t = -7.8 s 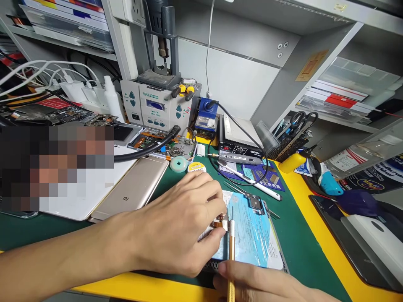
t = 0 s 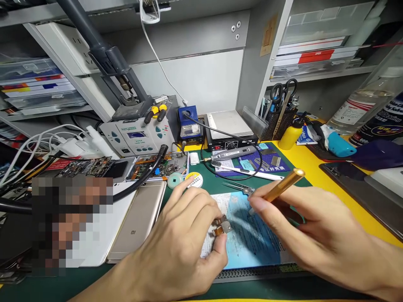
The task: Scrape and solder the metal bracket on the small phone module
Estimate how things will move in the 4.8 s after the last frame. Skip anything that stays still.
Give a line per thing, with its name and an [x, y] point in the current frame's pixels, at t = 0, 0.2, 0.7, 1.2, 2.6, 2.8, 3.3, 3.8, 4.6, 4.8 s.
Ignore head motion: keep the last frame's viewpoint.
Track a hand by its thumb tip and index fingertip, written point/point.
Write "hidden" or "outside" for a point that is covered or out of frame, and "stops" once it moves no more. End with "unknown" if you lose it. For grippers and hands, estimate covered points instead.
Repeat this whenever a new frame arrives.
gold-handled craft knife: [277, 177] [272, 177] [255, 197] [255, 198] [258, 192] stops

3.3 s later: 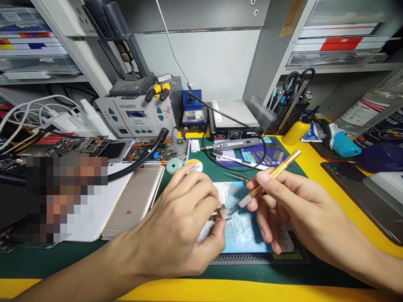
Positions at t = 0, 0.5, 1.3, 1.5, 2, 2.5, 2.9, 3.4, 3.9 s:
right hand: [254, 174]/[247, 194] [249, 174]/[251, 206] [246, 174]/[251, 209] [247, 176]/[252, 210] [245, 175]/[251, 208] [248, 174]/[253, 208] [249, 175]/[255, 208] [253, 171]/[251, 199] [251, 171]/[253, 204]

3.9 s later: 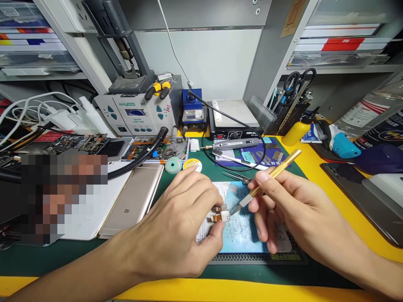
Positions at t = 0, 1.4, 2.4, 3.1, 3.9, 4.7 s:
right hand: [250, 171]/[252, 204] [248, 174]/[249, 201] [250, 170]/[250, 203] [248, 174]/[248, 210] [246, 173]/[243, 208] [244, 172]/[246, 197]

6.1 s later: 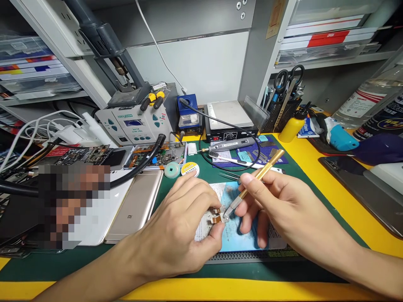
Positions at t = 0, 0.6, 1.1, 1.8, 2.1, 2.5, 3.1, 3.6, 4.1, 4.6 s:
right hand: [237, 170]/[242, 196] [234, 175]/[242, 199] [230, 177]/[242, 198] [234, 173]/[241, 201] [235, 174]/[242, 197] [233, 175]/[241, 199] [235, 172]/[241, 196] [235, 174]/[241, 197] stops

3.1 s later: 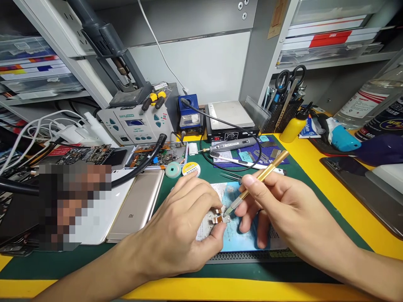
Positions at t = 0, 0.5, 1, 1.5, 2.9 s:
gold-handled craft knife: [254, 184] [255, 184] [256, 185] [255, 185] [270, 178]
left hand: [217, 219]/[223, 215] [218, 219]/[224, 215] [218, 218]/[224, 213] [216, 218]/[224, 214] [212, 206]/[218, 214]
right hand: [236, 172]/[242, 196] [237, 174]/[242, 197] [235, 174]/[241, 196] [235, 176]/[241, 196] [263, 169]/[246, 184]

